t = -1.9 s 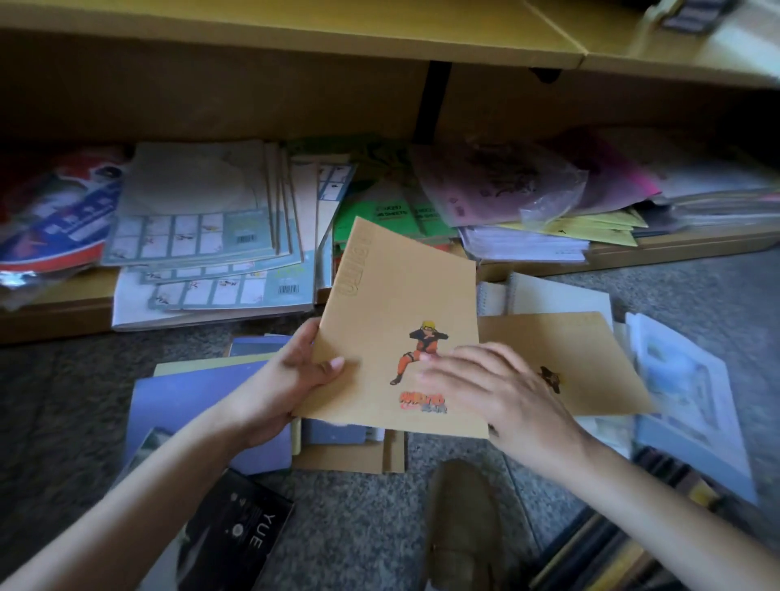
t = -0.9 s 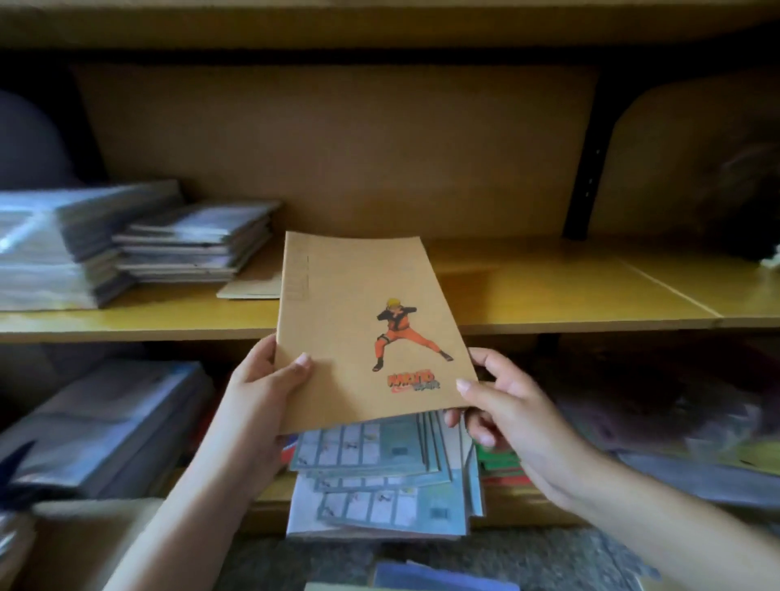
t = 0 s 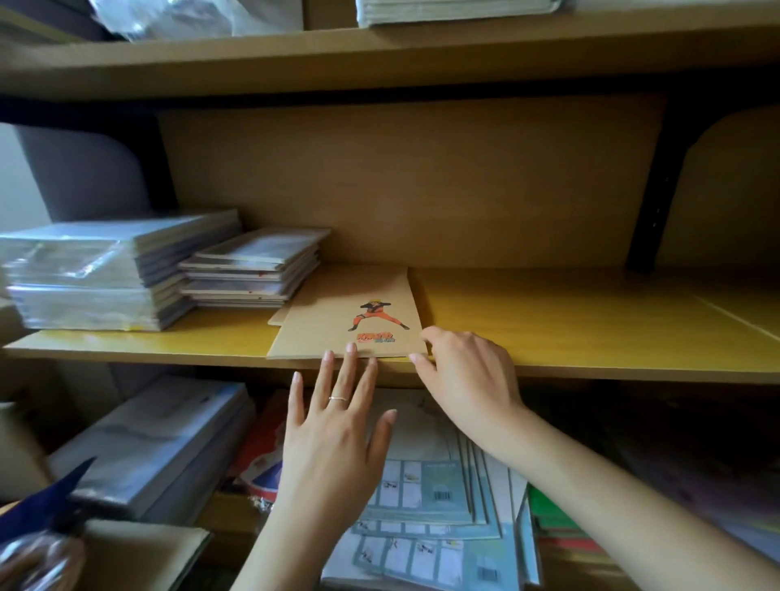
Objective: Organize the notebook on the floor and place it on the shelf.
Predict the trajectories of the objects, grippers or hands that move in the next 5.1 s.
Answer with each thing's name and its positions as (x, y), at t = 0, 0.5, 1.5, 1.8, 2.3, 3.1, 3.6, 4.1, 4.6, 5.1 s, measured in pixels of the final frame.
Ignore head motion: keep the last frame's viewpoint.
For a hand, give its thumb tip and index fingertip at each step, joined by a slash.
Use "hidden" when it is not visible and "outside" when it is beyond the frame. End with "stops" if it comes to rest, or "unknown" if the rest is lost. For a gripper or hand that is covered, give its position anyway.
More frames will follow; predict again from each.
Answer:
tan Naruto notebook with orange ninja: (350, 314) (351, 298) (352, 301) (352, 301) (352, 301) (352, 301) (352, 301) (352, 301) (352, 301) hidden
tan Naruto notebook with orange ninja: outside outside outside outside outside outside outside (512, 391) (348, 307) (344, 295)
left hand: (388, 400)/(369, 371) (393, 355)/(375, 316) (441, 463)/(446, 451) outside outside outside outside/(580, 527) (410, 440)/(396, 353) (273, 297)/(279, 292) (347, 358)/(345, 323)
right hand: (410, 345)/(420, 333) (409, 366)/(392, 313) (507, 491)/(485, 475) outside outside outside outside (558, 474)/(601, 374) (422, 320)/(407, 307) (383, 305)/(402, 312)

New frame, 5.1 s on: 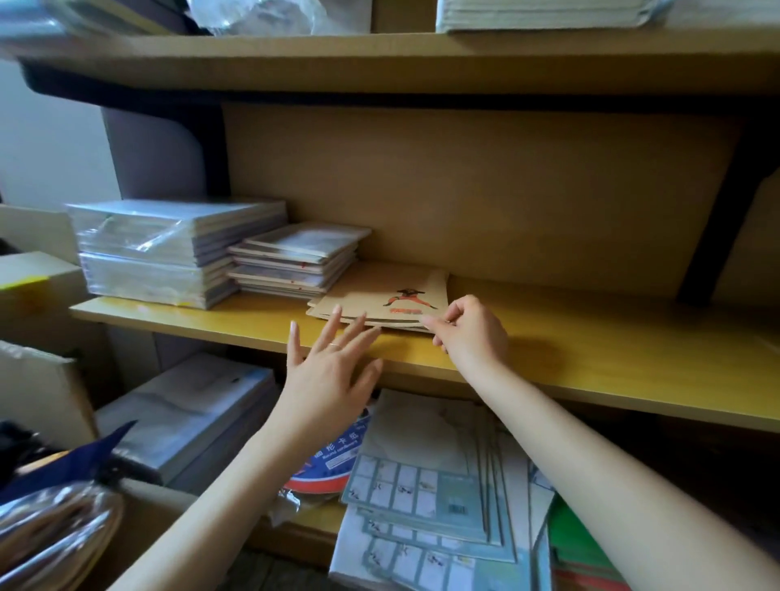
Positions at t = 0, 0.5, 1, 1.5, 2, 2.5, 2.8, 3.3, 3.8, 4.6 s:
tan Naruto notebook with pink-haired girl: outside outside outside outside outside outside outside outside outside (573, 544)
left hand: (383, 356)/(382, 322) (396, 334)/(383, 313) (394, 334)/(380, 309) outside outside outside outside outside outside (493, 590)/(511, 584)
right hand: (421, 309)/(439, 318) (437, 320)/(434, 309) (424, 327)/(442, 302) outside outside outside outside outside outside (625, 418)/(618, 367)

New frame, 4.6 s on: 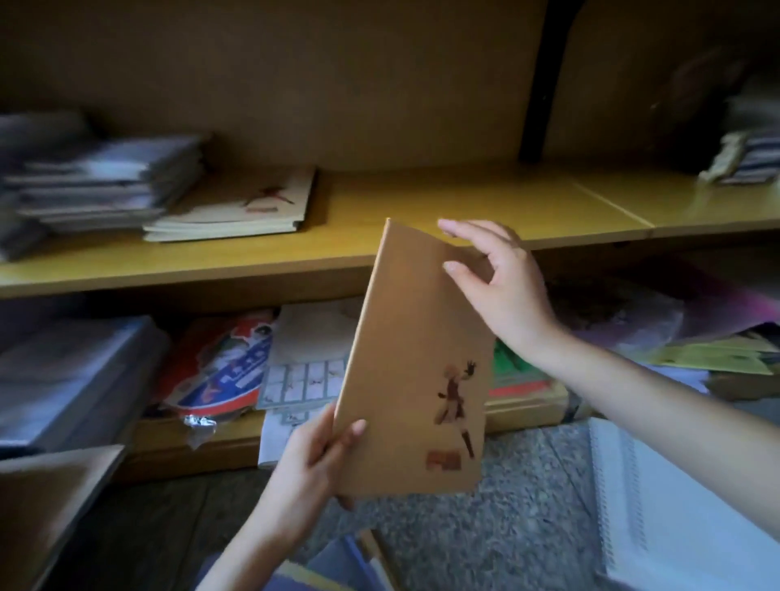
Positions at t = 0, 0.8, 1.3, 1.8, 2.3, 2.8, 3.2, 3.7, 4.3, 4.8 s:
tan Naruto notebook with pink-haired girl: (417, 366) (272, 227) (250, 203) (251, 199) (224, 205) stops
pair of tan Naruto notebooks with gray ninja: hidden hidden hidden hidden outside outside outside (413, 556) (472, 506) (448, 381)
lavender-blue notebook: hidden hidden hidden hidden hidden (362, 562) outside outside stops
left hand: (364, 418)/(377, 409) (190, 233)/(184, 230) (250, 223)/(210, 200) (256, 224)/(203, 183) outside/(389, 547) outside outside (401, 545)/(412, 502) (432, 464)/(435, 463) (391, 349)/(398, 350)
right hand: (449, 261)/(440, 219) (317, 240)/(315, 248) (275, 213)/(292, 203) (298, 231)/(277, 207) outside outside outside (432, 529)/(424, 521) (481, 421)/(480, 401) (509, 459)/(504, 424)

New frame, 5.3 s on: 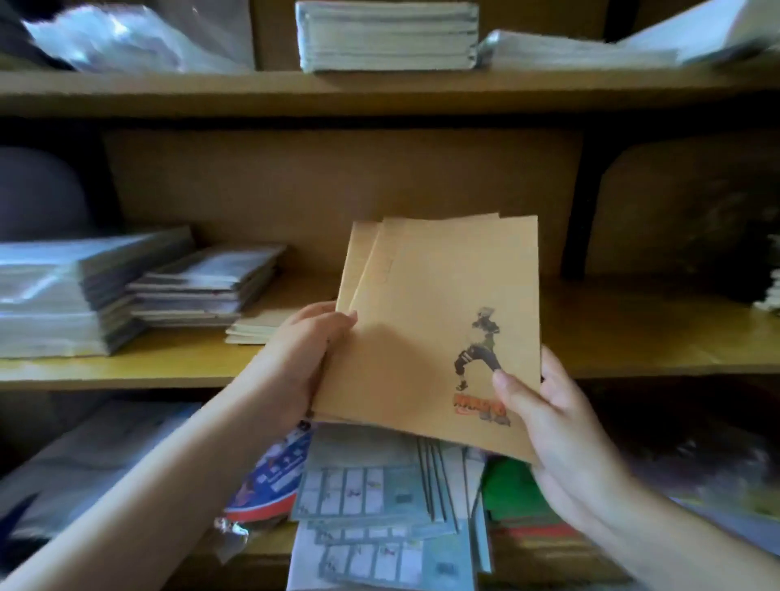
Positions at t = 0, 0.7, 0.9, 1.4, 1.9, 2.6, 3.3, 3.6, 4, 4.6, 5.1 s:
pair of tan Naruto notebooks with gray ninja: (433, 329) (314, 304) (312, 305) (300, 304) stops
left hand: (355, 317)/(369, 310) (284, 325)/(274, 302) (314, 355)/(311, 313) (322, 358)/(315, 317) (328, 413)/(318, 356) outside outside outside outside outside outside
right hand: (491, 374)/(497, 331) (323, 342)/(357, 312) (351, 337)/(366, 303) (345, 330)/(350, 322) (353, 370)/(345, 375) outside outside outside outside outside outside

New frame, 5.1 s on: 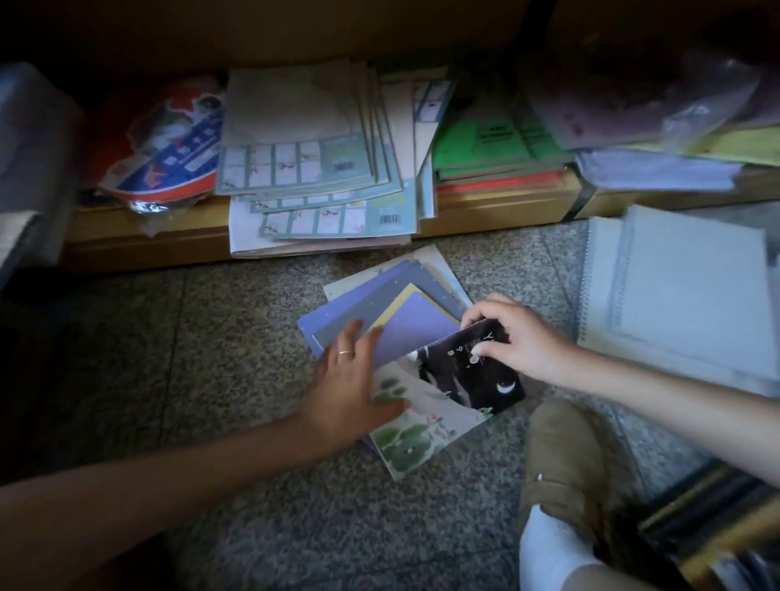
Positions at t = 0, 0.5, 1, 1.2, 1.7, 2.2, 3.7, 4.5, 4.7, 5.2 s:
YUE notebook with moonlit landscape: (441, 396) (457, 356) (400, 161) outside outside outside outside stops
purple notebook: (408, 335) (408, 335) (408, 335) (408, 335) hidden hidden hidden (414, 380) (415, 381) (440, 399)
left hand: (409, 398)/(381, 325) (419, 366)/(422, 339) (357, 211)/(352, 164) outside outside outside (277, 93)/(271, 36) (398, 423)/(362, 351) (404, 431)/(368, 351) (392, 419)/(420, 366)
right hand: (472, 351)/(461, 333) (458, 268)/(462, 251) (461, 228)/(476, 173) (430, 57)/outside outside outside outside (465, 361)/(470, 333) (460, 373)/(470, 339) (478, 384)/(478, 346)

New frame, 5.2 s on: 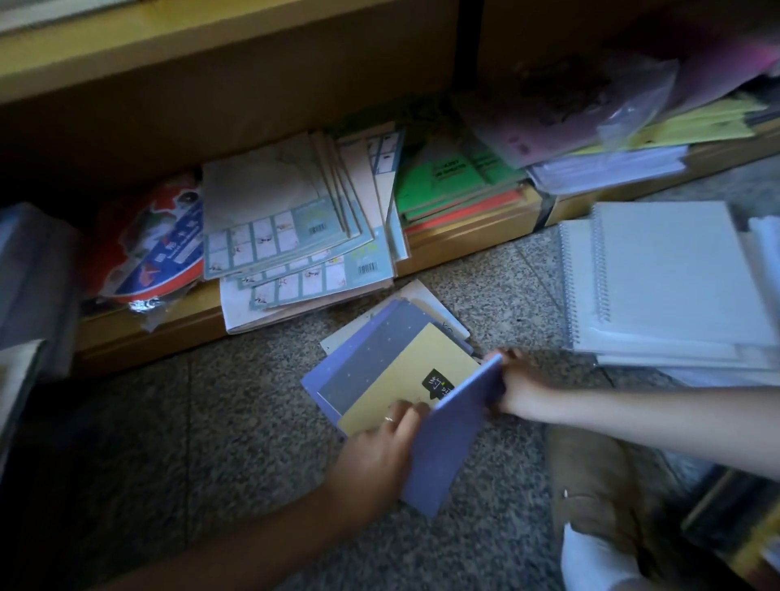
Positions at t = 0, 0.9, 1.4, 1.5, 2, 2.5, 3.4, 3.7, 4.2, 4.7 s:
purple notebook: (448, 433) outside outside outside outside outside outside outside hidden hidden
yellow notebook with Chinese lettering: (408, 384) (408, 384) (408, 384) (408, 384) (408, 384) (408, 384) (408, 384) (408, 384) (425, 416) (430, 417)
left hand: (405, 462)/(421, 404) outside outside outside (37, 20)/outside outside outside (266, 199)/(250, 168) (416, 437)/(372, 395) (405, 407)/(386, 377)
right hand: (487, 408)/(479, 369) (321, 50)/outside outside outside outside outside outside (307, 203)/(289, 213) (469, 362)/(468, 342) (471, 395)/(481, 371)

